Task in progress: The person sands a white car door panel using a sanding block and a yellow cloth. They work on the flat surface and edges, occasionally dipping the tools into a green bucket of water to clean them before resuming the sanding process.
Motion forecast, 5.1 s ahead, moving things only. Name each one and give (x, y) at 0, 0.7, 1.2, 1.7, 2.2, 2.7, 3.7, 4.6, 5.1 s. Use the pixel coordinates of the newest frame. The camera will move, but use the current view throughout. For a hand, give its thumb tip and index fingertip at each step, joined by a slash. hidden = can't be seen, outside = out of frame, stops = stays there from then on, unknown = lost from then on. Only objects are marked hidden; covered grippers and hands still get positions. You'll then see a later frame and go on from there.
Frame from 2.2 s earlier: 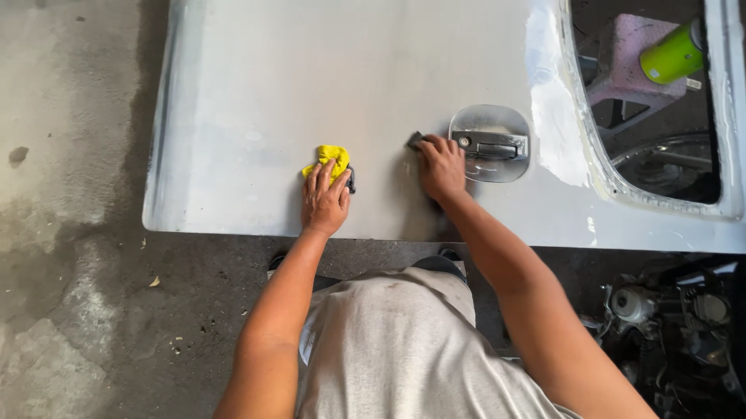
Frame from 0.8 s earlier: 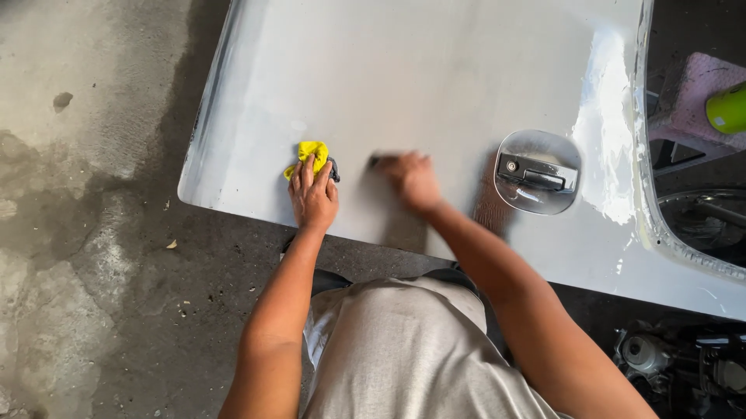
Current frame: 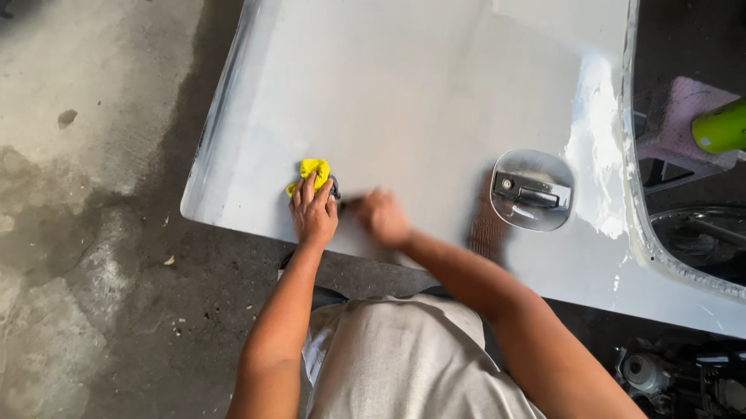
yellow cloth: (314, 177) (313, 174) (313, 168) (315, 165) (313, 164) (311, 165) (310, 168) (276, 166) (276, 162)
black sanding block: (351, 206) (353, 210) (348, 235) (345, 240) (349, 197) (359, 188) (380, 145) (372, 146) (348, 195)
left hand: (332, 200)/(330, 180) (329, 199)/(328, 180) (332, 190)/(330, 172) (334, 190)/(333, 172) (328, 190)/(328, 170) (326, 190)/(325, 172) (326, 192)/(325, 174) (296, 187)/(292, 171) (294, 183)/(291, 168)
right hand: (363, 217)/(361, 210) (371, 219)/(356, 208) (368, 243)/(350, 237) (367, 240)/(351, 232) (365, 212)/(351, 200) (377, 207)/(368, 194) (386, 163)/(382, 145) (389, 159)/(381, 146) (366, 207)/(354, 197)

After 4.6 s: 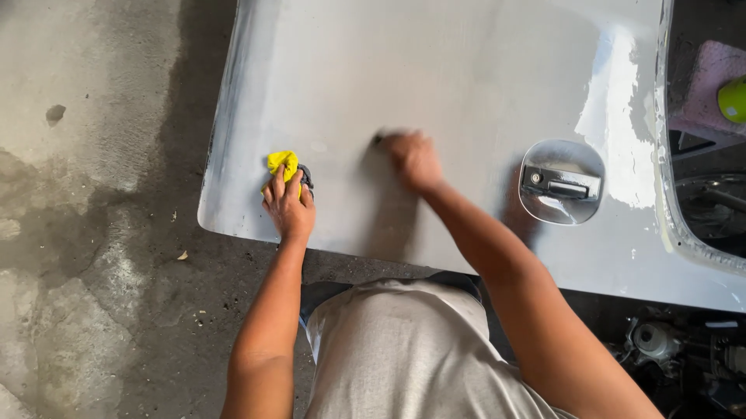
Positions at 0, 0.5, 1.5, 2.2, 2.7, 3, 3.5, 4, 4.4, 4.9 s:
yellow cloth: (283, 170) (283, 166) (386, 200) (357, 155) (355, 155) (379, 156) (386, 161) (386, 158) (387, 158) (390, 151)
black sanding block: (382, 140) (360, 194) (413, 207) (490, 113) (493, 124) (428, 226) (441, 217) (464, 148) (508, 100) (447, 126)
left hand: (306, 189)/(300, 173) (304, 186)/(299, 171) (395, 225)/(396, 199) (376, 181)/(371, 157) (373, 179)/(365, 156) (397, 183)/(393, 159) (401, 183)/(398, 160) (402, 183)/(397, 158) (403, 183)/(398, 159) (405, 179)/(402, 153)
right hand: (401, 152)/(391, 139) (380, 206)/(366, 195) (418, 225)/(409, 209) (495, 128)/(493, 112) (495, 145)/(490, 130) (449, 242)/(433, 228) (462, 238)/(447, 218) (475, 171)/(466, 155) (510, 115)/(506, 100) (462, 142)/(453, 131)

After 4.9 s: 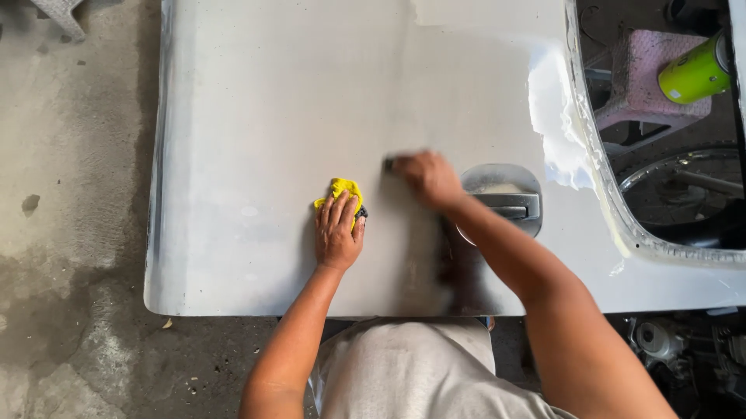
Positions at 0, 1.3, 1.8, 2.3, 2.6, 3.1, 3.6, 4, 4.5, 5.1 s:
yellow cloth: (343, 197) (348, 197) (348, 196) (349, 194) (352, 200) (348, 202) (320, 208) (318, 207) (317, 207) (310, 118)
black sanding block: (392, 164) (427, 104) (435, 130) (407, 191) (406, 155) (397, 123) (392, 115) (366, 180) (353, 211) (367, 267)
left hand: (363, 220)/(355, 196) (368, 220)/(360, 197) (369, 219)/(360, 196) (370, 215)/(360, 192) (371, 219)/(363, 196) (365, 225)/(357, 202) (340, 223)/(327, 205) (338, 223)/(326, 204) (337, 221)/(325, 202) (339, 133)/(321, 110)
right hand: (409, 176)/(398, 167) (438, 114)/(429, 105) (449, 144)/(438, 132) (427, 202)/(415, 194) (422, 171)/(410, 159) (406, 136)/(397, 125) (398, 130)/(393, 120) (385, 188)/(372, 183) (379, 221)/(358, 210) (390, 279)/(371, 267)

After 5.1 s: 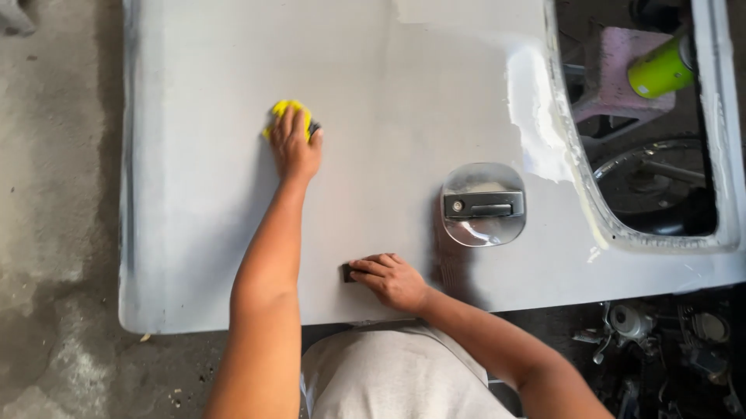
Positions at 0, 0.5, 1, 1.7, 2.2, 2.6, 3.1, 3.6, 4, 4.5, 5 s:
yellow cloth: (290, 118) (411, 191) (347, 122) (175, 206) (388, 190) (175, 241) (340, 205) (136, 248) (163, 258) (154, 235) (155, 233)
black sanding block: (350, 272) (358, 266) (356, 262) (359, 264) (363, 272) (358, 264) (353, 270) (315, 140) (304, 238) (285, 241) (237, 251)
left hand: (321, 134)/(303, 110) (413, 220)/(420, 195) (371, 144)/(357, 119) (206, 206)/(179, 194) (401, 211)/(400, 186) (198, 239)/(174, 228) (353, 230)/(352, 206) (168, 255)/(139, 239) (192, 267)/(167, 252) (188, 244)/(167, 226) (187, 237)/(167, 219)
right hand: (373, 285)/(353, 273) (376, 280)/(358, 268) (372, 275)/(359, 263) (378, 280)/(362, 265) (380, 285)/(367, 276) (375, 275)/(361, 265) (371, 285)/(356, 270) (327, 156)/(318, 144) (325, 246)/(311, 238) (309, 246)/(297, 241) (259, 248)/(245, 244)

